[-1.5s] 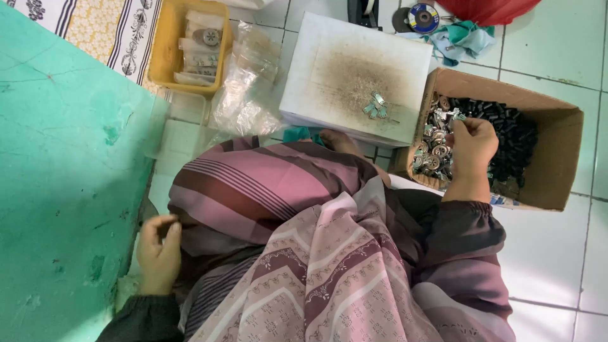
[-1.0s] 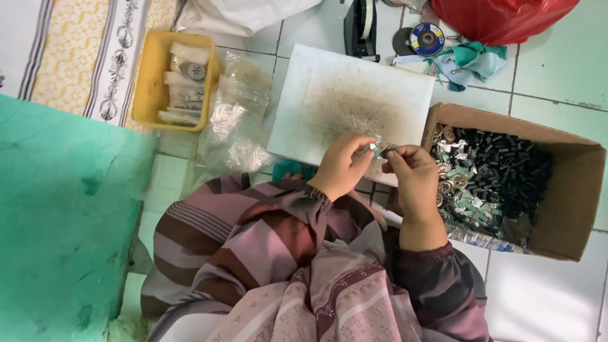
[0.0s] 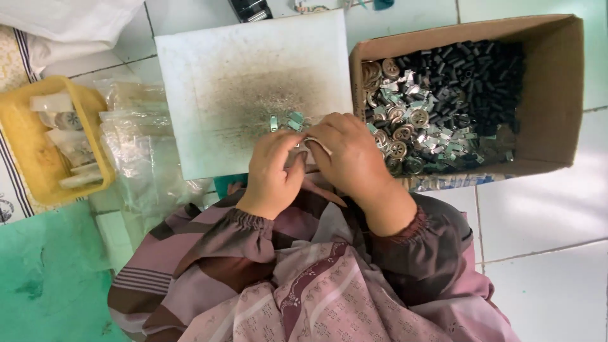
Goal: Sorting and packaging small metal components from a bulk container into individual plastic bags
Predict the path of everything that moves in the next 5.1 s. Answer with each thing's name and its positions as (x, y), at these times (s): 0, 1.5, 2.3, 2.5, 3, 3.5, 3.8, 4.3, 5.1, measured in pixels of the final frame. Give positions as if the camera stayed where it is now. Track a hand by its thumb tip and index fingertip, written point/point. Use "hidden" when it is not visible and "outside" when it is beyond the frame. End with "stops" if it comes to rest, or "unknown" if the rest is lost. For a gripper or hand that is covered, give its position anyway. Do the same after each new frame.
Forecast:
small metal tag: hidden (421, 132) (291, 145) (294, 144) (315, 132) (350, 163) (430, 150) hidden hidden
left hand: (304, 149)/(305, 134) (403, 144)/(412, 126) (286, 153)/(291, 149) (285, 152)/(289, 146) (264, 143)/(265, 132) (350, 162)/(355, 149) (426, 150)/(432, 144) (418, 158)/(421, 156) (390, 178)/(394, 171)
right hand: (311, 138)/(306, 131) (434, 126)/(439, 124) (300, 144)/(301, 139) (303, 138)/(303, 135) (314, 138)/(313, 133) (360, 163)/(354, 162) (433, 161)/(432, 150) (461, 144)/(457, 136) (422, 127)/(424, 120)

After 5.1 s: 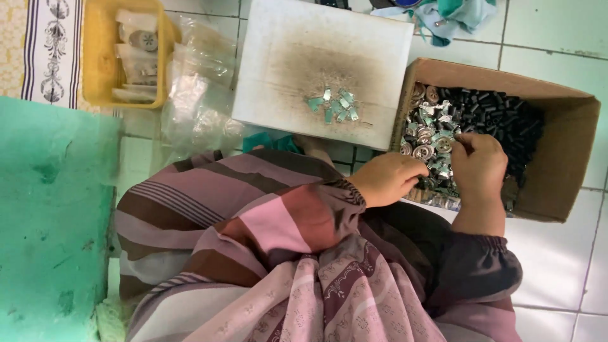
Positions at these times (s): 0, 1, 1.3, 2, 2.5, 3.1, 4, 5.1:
small shiny metal tags: hidden (341, 100) (341, 87) (341, 87) (341, 87) (341, 87) hidden hidden
left hand: (414, 180)/(421, 173) (329, 95)/(331, 88) (350, 125)/(358, 119) (461, 200)/(455, 190) (447, 190)/(440, 182) (444, 182)/(450, 180) (330, 127)/(325, 100) (334, 128)/(338, 122)
right hand: (456, 145)/(460, 139) (342, 102)/(341, 92) (408, 133)/(411, 121) (477, 188)/(478, 184) (458, 195)/(471, 182) (470, 187)/(470, 181) (357, 122)/(360, 120) (344, 133)/(349, 125)

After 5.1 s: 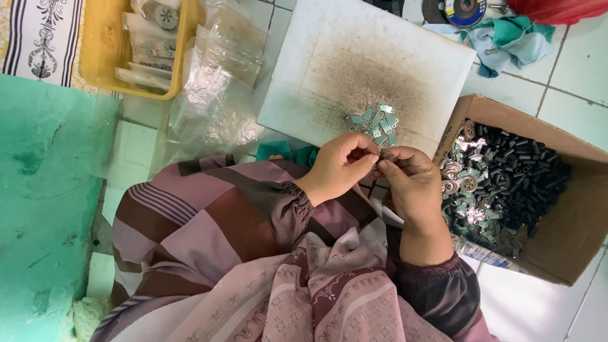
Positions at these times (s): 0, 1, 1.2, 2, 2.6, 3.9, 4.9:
left hand: (373, 157)/(378, 151) (351, 131)/(355, 126) (357, 132)/(363, 127) (371, 157)/(376, 152) (370, 152)/(376, 150) (374, 167)/(381, 155) (375, 172)/(382, 160)
right hand: (380, 161)/(387, 153) (399, 156)/(409, 148) (400, 155)/(408, 148) (386, 159)/(392, 152) (396, 155)/(399, 149) (400, 153)/(399, 146) (392, 155)/(389, 145)

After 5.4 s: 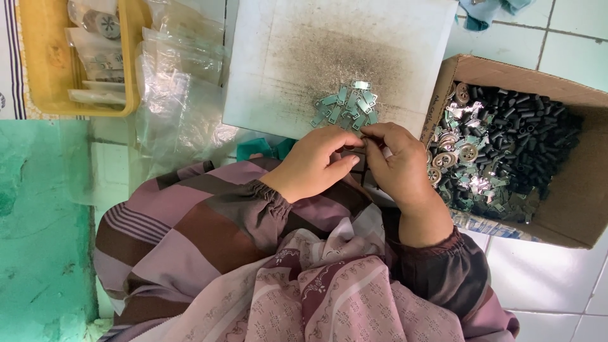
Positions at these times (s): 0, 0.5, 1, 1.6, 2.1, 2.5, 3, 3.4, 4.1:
small metal tag: hidden hidden hidden hidden (395, 134) (415, 136) (391, 145) (387, 146) (385, 139)
right hand: (370, 138)/(364, 129) (370, 138)/(364, 129) (368, 138)/(363, 128) (365, 139)/(358, 130) (401, 130)/(401, 119) (425, 132)/(428, 119) (407, 138)/(396, 129) (404, 140)/(386, 131) (386, 142)/(384, 129)

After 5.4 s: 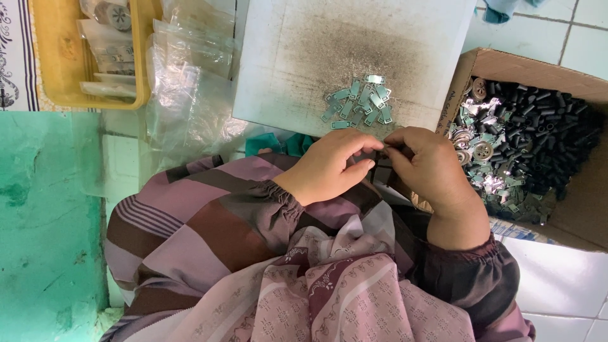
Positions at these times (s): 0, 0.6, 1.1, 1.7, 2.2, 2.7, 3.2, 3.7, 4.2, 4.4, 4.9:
left hand: (370, 163)/(380, 146) (372, 164)/(381, 148) (371, 166)/(383, 149) (372, 166)/(385, 148) (372, 167)/(385, 148) (372, 168)/(384, 148) (373, 166)/(383, 149) (372, 166)/(382, 152) (375, 163)/(383, 156) (378, 163)/(382, 160) (365, 176)/(371, 172)
right hand: (391, 149)/(385, 139) (389, 150)/(384, 140) (389, 151)/(385, 141) (389, 148)/(381, 141) (389, 147)/(381, 140) (389, 148)/(381, 140) (395, 149)/(391, 138) (397, 158)/(390, 150) (393, 160)/(389, 149) (392, 155)/(390, 143) (392, 148)/(392, 138)

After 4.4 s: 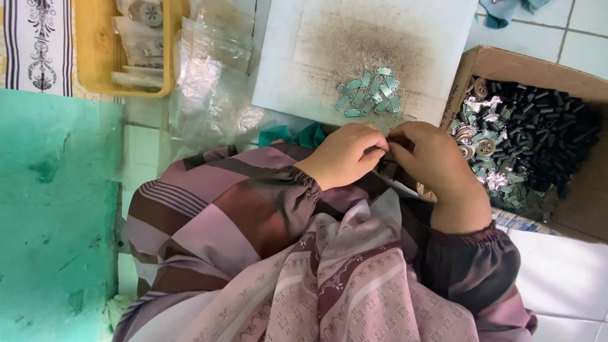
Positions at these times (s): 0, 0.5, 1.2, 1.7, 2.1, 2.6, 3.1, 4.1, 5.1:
clear plastic bag: hidden hidden hidden hidden (202, 89) (214, 119) (277, 217) (315, 138) (347, 80)
left hand: (381, 150)/(385, 148) (369, 164)/(375, 161) (211, 259)/(203, 254) (168, 253)/(170, 243) (177, 239)/(177, 229) (200, 245)/(201, 234) (293, 228)/(289, 213) (264, 119)/(263, 111) (402, 147)/(392, 126)
right hand: (394, 145)/(392, 134) (394, 140)/(394, 130) (316, 182)/(314, 174) (228, 136)/(216, 119) (208, 117)/(208, 119) (188, 146)/(181, 137) (320, 251)/(313, 250) (394, 196)/(401, 185) (376, 116)/(380, 124)

